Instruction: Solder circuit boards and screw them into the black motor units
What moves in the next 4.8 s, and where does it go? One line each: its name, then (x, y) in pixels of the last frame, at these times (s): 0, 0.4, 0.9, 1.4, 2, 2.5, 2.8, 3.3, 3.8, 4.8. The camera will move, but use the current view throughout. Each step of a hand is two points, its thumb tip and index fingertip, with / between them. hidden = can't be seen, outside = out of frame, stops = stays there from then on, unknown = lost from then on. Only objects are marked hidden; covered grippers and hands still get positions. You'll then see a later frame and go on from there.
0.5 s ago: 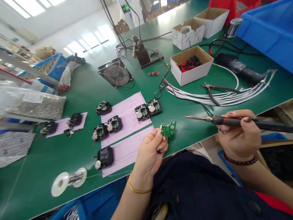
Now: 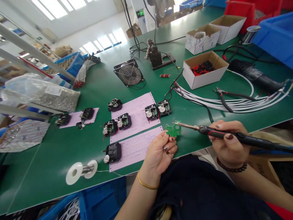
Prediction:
black and red soldering iron: (227, 136) (220, 136) (229, 133) (246, 49) (203, 31) (234, 102) (235, 106) (232, 112) (201, 134) (238, 118)
small green circuit board: (174, 130) (174, 130) (174, 130) (173, 131) (170, 129) (171, 133) (181, 136) (179, 127) stops
small bundle of red and black wires: (165, 76) (165, 76) (165, 76) (165, 76) (165, 76) (165, 76) (165, 76) (165, 76) (165, 76) (172, 103)
strand of solder wire: (114, 172) (115, 173) (115, 173) (110, 174) (105, 175) (113, 175) (111, 180) (101, 187) stops
left hand: (171, 133)/(169, 138) (172, 133)/(169, 138) (172, 133)/(169, 138) (166, 134)/(168, 139) (165, 136)/(166, 138) (169, 142)/(168, 143) (176, 141)/(176, 142) (163, 139)/(169, 133) (165, 145)/(168, 136) (183, 56)/(176, 49)
right hand: (225, 134)/(219, 130) (218, 136)/(211, 132) (231, 132)/(222, 127) (216, 48)/(209, 40) (177, 26)/(175, 27) (213, 96)/(213, 90) (215, 100)/(215, 95) (213, 105)/(212, 100) (192, 130)/(183, 127) (224, 120)/(229, 113)

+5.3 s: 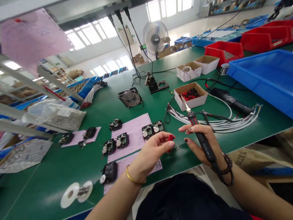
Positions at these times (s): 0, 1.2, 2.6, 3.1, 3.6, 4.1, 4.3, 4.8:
black and red soldering iron: (201, 136) (178, 149) (181, 140) (177, 152) (181, 133) (177, 155) (178, 147) (177, 153)
small bundle of red and black wires: (171, 138) (165, 150) (166, 151) stops
left hand: (177, 141)/(174, 138) (168, 153)/(166, 152) (170, 152)/(167, 153) (171, 153)/(169, 154) stops
right hand: (187, 140)/(190, 133) (172, 149)/(167, 147) (175, 141)/(170, 136) (171, 153)/(166, 151) (177, 133)/(173, 129) (170, 156)/(167, 154) (174, 144)/(169, 143) (170, 154)/(167, 151)

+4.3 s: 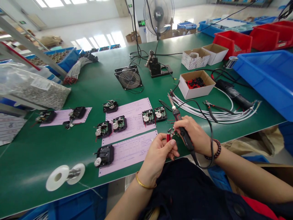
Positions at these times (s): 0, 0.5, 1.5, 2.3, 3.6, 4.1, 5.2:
black and red soldering iron: (184, 133) (183, 138) (186, 137) (223, 107) (188, 140) (184, 143) (212, 128)
small green circuit board: (172, 131) (172, 131) (172, 131) (172, 131) (173, 136) (172, 139) (179, 139)
small bundle of red and black wires: (168, 138) (168, 138) (168, 139) (162, 79) (165, 85) stops
left hand: (179, 139)/(172, 140) (178, 139)/(171, 140) (179, 140)/(171, 141) (163, 81)/(163, 82) (172, 152)/(173, 154) (172, 151)/(175, 152) (168, 140)/(168, 142)
right hand: (179, 130)/(175, 129) (175, 139)/(173, 136) (179, 135)/(177, 133) (208, 105)/(220, 100) (187, 144)/(180, 142) (183, 144)/(174, 143) (208, 128)/(199, 120)

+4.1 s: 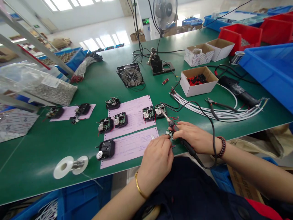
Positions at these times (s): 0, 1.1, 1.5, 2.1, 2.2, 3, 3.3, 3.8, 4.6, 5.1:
black and red soldering iron: (182, 139) (209, 124) (209, 133) (207, 138) (207, 138) hidden hidden (206, 135) (217, 130) (222, 138)
small green circuit board: (170, 136) (179, 141) stops
short red wire: hidden hidden (170, 133) (170, 133) (170, 134) (170, 133) (170, 133) (171, 133) (173, 143) (174, 149)
left hand: (170, 148)/(173, 148) (167, 136)/(167, 139) (169, 134)/(169, 137) (168, 133)/(169, 136) (168, 134)/(169, 136) (168, 133)/(169, 136) (168, 133)/(169, 136) (168, 133)/(169, 136) (171, 145)/(171, 146) (163, 143)/(165, 146)
right hand: (181, 140)/(173, 139) (206, 125)/(197, 117) (205, 129)/(200, 130) (201, 135)/(198, 136) (201, 135)/(198, 136) unknown

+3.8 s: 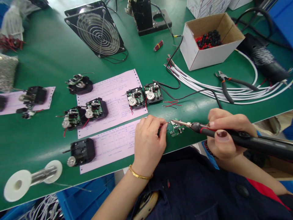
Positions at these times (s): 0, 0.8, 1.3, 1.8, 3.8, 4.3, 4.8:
black and red soldering iron: (229, 136) (249, 128) (255, 142) (263, 150) hidden hidden (242, 160)
short red wire: (168, 123) (171, 135) (173, 143) stops
left hand: (165, 124)/(166, 127) (169, 140)/(169, 140) (159, 137)/(162, 140) (160, 137)/(162, 141) (169, 132)/(171, 135) stops
right hand: (217, 130)/(213, 132) (248, 123)/(238, 124) (254, 135)/(247, 140) (260, 144)/(249, 147) unknown

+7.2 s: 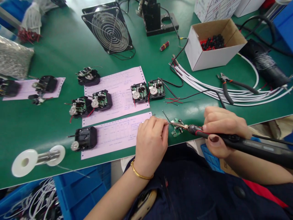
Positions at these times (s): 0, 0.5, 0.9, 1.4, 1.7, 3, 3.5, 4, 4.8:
black and red soldering iron: (229, 141) (225, 140) (225, 140) (227, 140) (230, 138) outside outside outside hidden
short red wire: (169, 123) (169, 123) (169, 124) (169, 124) (169, 123) (160, 129) (160, 129) (160, 129) (163, 123)
left hand: (166, 126)/(167, 128) (166, 126)/(167, 129) (166, 126)/(167, 129) (166, 126)/(167, 129) (166, 126)/(167, 129) (124, 139)/(129, 138) unknown
right hand: (206, 137)/(205, 137) (204, 137)/(204, 139) (203, 137)/(203, 140) (207, 138)/(206, 138) (214, 137)/(209, 133) outside outside outside (180, 133)/(173, 119)

